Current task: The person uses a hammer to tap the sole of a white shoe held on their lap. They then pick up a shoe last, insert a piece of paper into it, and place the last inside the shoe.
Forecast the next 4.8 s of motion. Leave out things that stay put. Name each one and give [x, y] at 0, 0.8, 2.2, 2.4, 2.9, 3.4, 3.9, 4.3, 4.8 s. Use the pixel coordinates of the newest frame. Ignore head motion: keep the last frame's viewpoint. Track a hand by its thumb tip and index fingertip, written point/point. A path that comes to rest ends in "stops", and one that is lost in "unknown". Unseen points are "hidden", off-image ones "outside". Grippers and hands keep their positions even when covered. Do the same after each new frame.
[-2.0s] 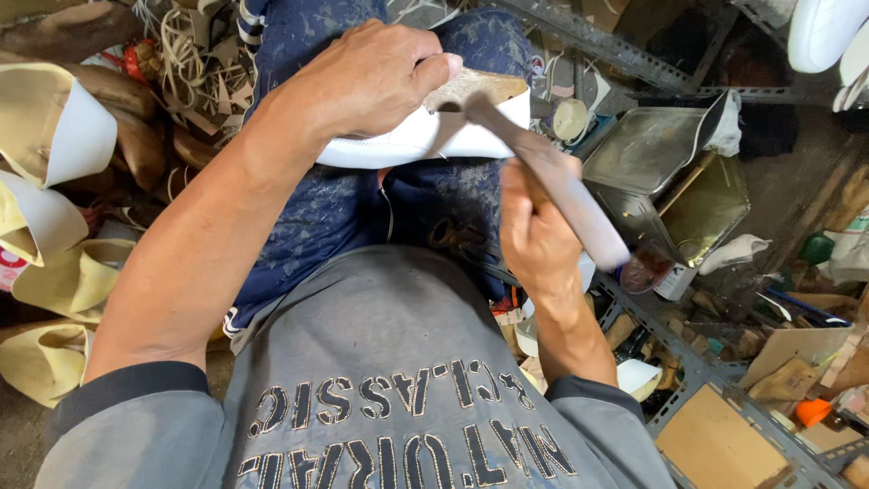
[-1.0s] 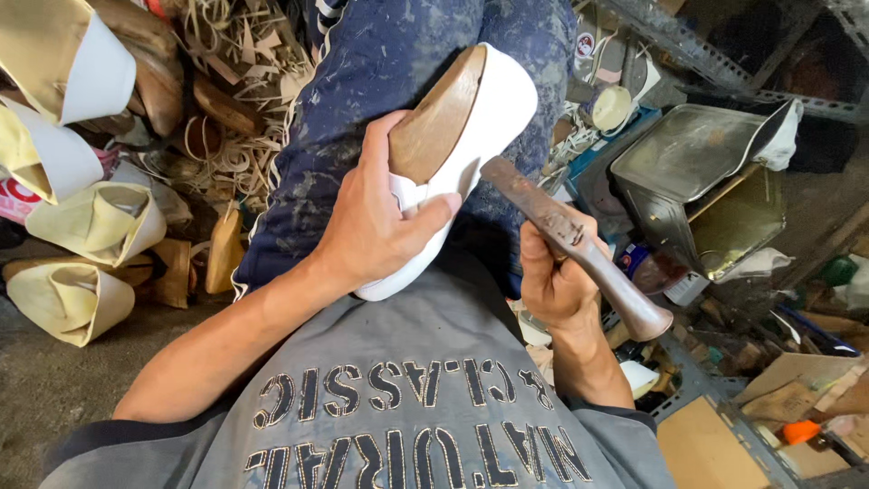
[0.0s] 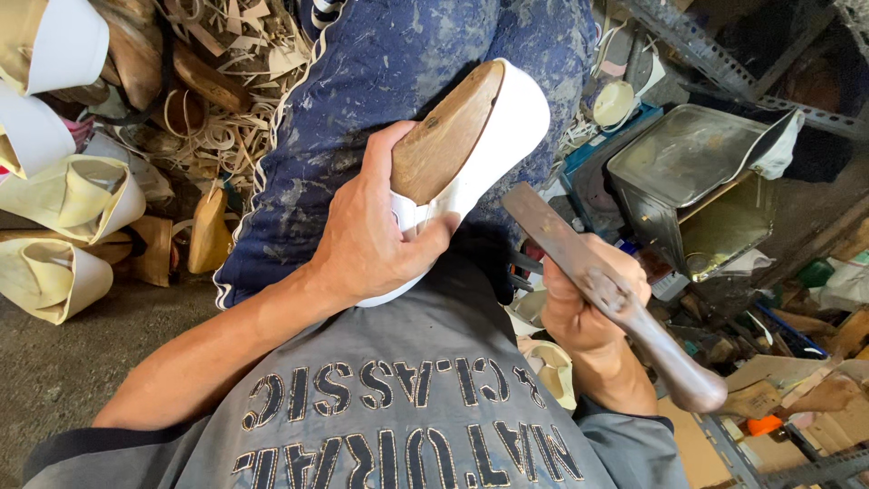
cobbler's hammer: [604, 292] [533, 259] [744, 390] [614, 205] [614, 227] [552, 166] stops
white shoe on wooden last: [451, 174] [445, 171] [437, 110] [444, 118] [422, 68] [424, 86] [403, 86] [404, 87] [410, 51]
left hand: [448, 226]/[412, 136] [441, 218]/[407, 133] [495, 163]/[501, 109] [491, 184]/[506, 125] [393, 93]/[430, 74] [397, 85]/[440, 72] [379, 35]/[405, 47] [386, 41]/[407, 54] [393, 50]/[401, 28]
right hand: [551, 264]/[562, 294] [504, 248]/[515, 251] [746, 390]/[697, 353] [569, 218]/[572, 196] [602, 236]/[582, 232] [528, 178]/[519, 179] stops

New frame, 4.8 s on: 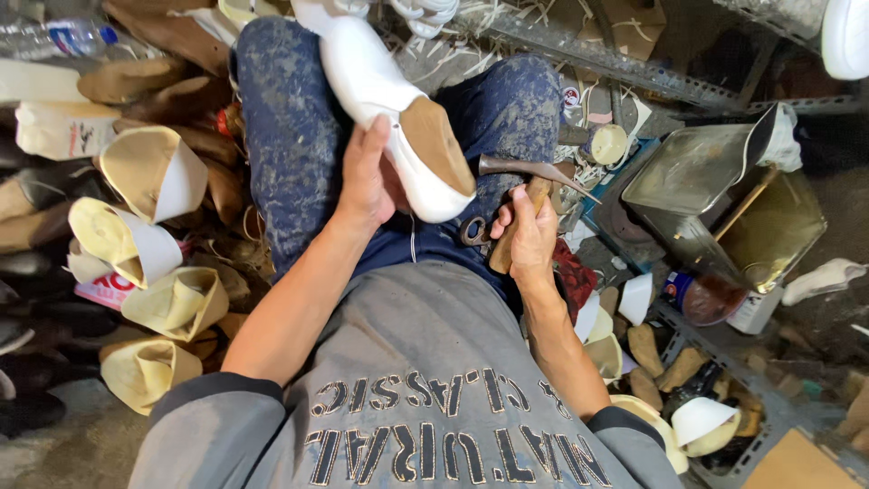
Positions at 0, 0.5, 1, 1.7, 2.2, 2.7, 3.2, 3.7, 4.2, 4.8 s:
cobbler's hammer: [538, 183] [534, 182] [596, 203] [591, 194] [606, 191] [634, 185] [575, 205] [571, 167] [612, 165] [565, 161]
white shoe on wooden last: [399, 120] [296, 132] [432, 154] [427, 133] [419, 138] [422, 143] [430, 147] [429, 148] [425, 147] [438, 139]
left hand: [385, 119]/[392, 109] [278, 134]/[279, 124] [412, 192]/[435, 190] [427, 140]/[463, 69] [429, 131]/[458, 73] [431, 124]/[465, 82] [438, 125]/[471, 86] [445, 125]/[474, 91] [519, 187]/[501, 78] [535, 164]/[499, 64]
right hand: [519, 197]/[514, 200] [515, 195]/[511, 198] [573, 213]/[565, 209] [571, 212]/[568, 204] [572, 190]/[583, 170] [587, 186]/[581, 164] [552, 187]/[544, 178] [553, 178]/[524, 153] [590, 177]/[591, 157] [554, 163]/[536, 149]

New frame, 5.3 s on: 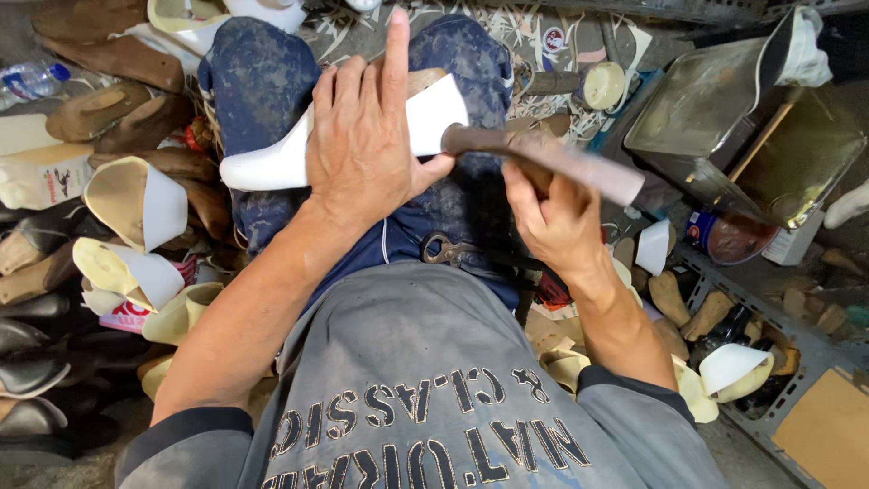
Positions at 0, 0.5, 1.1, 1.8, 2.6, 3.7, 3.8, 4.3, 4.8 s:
cobbler's hammer: [543, 156] [549, 140] [619, 204] [536, 269] [542, 254] [445, 196] [407, 207] [327, 266] [335, 244]
white shoe on wooden last: [353, 136] [351, 133] [376, 162] [346, 155] [334, 182] [250, 205] [236, 214] [228, 229] [234, 215]
left hand: [458, 158]/[396, 30] [467, 154]/[403, 27] [430, 207]/[388, 100] [399, 200]/[349, 99] [383, 233]/[333, 130] [247, 261]/[195, 174] [186, 242]/[176, 170] [145, 224]/[169, 193] [140, 214]/[165, 189]
right hand: [519, 167]/[521, 152] [535, 156]/[524, 193] [561, 221]/[563, 231] [459, 241]/[484, 227] [508, 226]/[512, 222] [424, 226]/[441, 238] [385, 239]/[396, 230] [331, 280]/[329, 255] [322, 258]/[335, 251]

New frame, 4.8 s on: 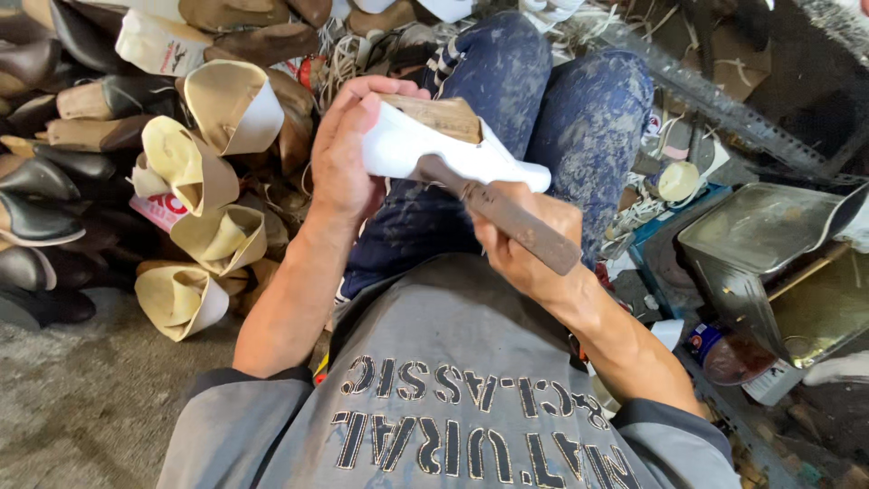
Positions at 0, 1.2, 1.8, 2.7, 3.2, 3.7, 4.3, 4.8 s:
cobbler's hammer: [496, 211] [620, 205] [705, 179] [684, 211] [741, 164] [545, 174] outside outside
white shoe on wooden last: [445, 147] [551, 134] [542, 142] [545, 154] [556, 125] [576, 146] [575, 144] [774, 161]
left hand: [379, 110]/[398, 98] [515, 106]/[521, 87] [501, 116]/[510, 94] [503, 127]/[510, 109] [511, 147]/[518, 96] [519, 177]/[504, 69] [518, 181]/[552, 100] [684, 250]/[699, 141]
right hand: [484, 217]/[487, 217] [593, 198]/[603, 187] [670, 179]/[670, 160] [634, 214]/[636, 198] [690, 186]/[670, 191] [533, 191]/[559, 178] outside [759, 269]/[771, 199]

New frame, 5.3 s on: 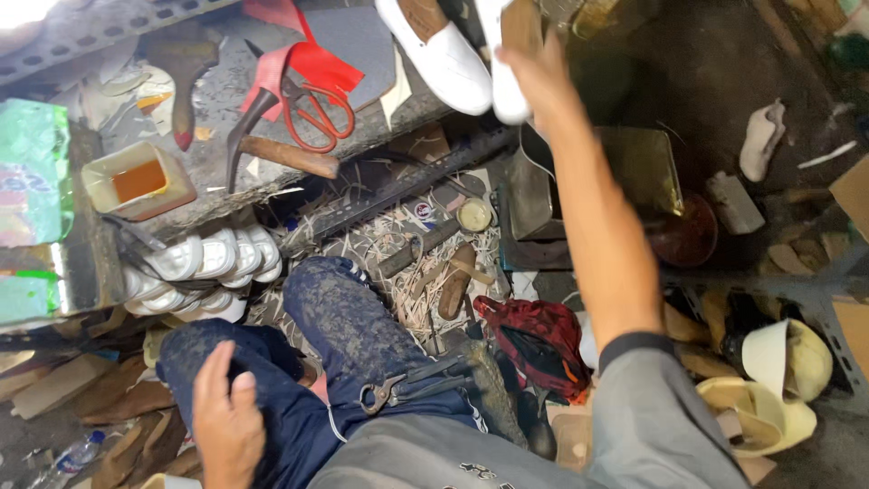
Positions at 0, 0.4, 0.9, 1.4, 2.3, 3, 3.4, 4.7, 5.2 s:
white shoe on wooden last: [513, 48] [495, 64] hidden hidden hidden hidden hidden [485, 60] [485, 60]
white shoe upper with cream lining: outside outside outside outside [198, 453] outside outside [248, 488] [248, 488]
rectangular metal tin: [57, 224] [57, 224] [57, 224] [57, 224] hidden hidden hidden hidden [55, 350]
large green printed plastic packet: [33, 171] [33, 171] [33, 171] [33, 171] hidden hidden hidden hidden [47, 288]
folded green plastic packet: [27, 296] [27, 296] hidden hidden hidden hidden hidden hidden [88, 407]
left hand: [244, 382]/[230, 350] [201, 419]/[180, 396] [192, 447]/[197, 438] [175, 473]/[168, 477] [237, 458]/[229, 436] outside/[239, 474] [255, 488]/[258, 485] unknown
right hand: [498, 59]/[535, 35] [506, 43]/[520, 27] [351, 323]/[340, 298] [282, 367]/[275, 341] outside [280, 484]/[266, 480] [289, 439]/[277, 441] [321, 392]/[319, 374] [311, 401]/[306, 385]

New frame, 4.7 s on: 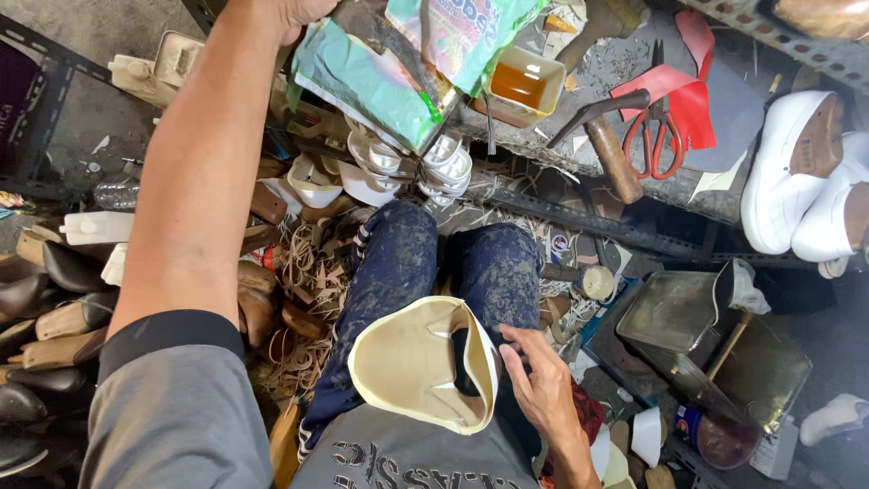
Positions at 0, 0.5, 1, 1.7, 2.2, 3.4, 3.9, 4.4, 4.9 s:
rectangular metal tin: hidden [346, 143] [418, 285] [437, 280] [437, 280] [437, 280] [437, 280] [437, 280] [436, 267]
large green printed plastic packet: hidden [384, 92] [383, 270] [399, 256] [399, 256] [399, 256] [399, 256] [399, 256] [393, 249]
folded green plastic packet: hidden [326, 210] [503, 283] [525, 281] [496, 299] [486, 266] [466, 258] [530, 301] [525, 305]
thin cream stiffener piece: hidden hidden hidden hidden hidden [511, 289] [666, 286] [549, 373] [533, 397]
right hand: [506, 355]/[500, 335] [508, 360]/[502, 340] [567, 329]/[520, 295] [538, 349]/[540, 364] [551, 248]/[542, 264] [539, 319]/[532, 266] [681, 321]/[679, 315] [516, 418]/[521, 404] [568, 341]/[559, 308]

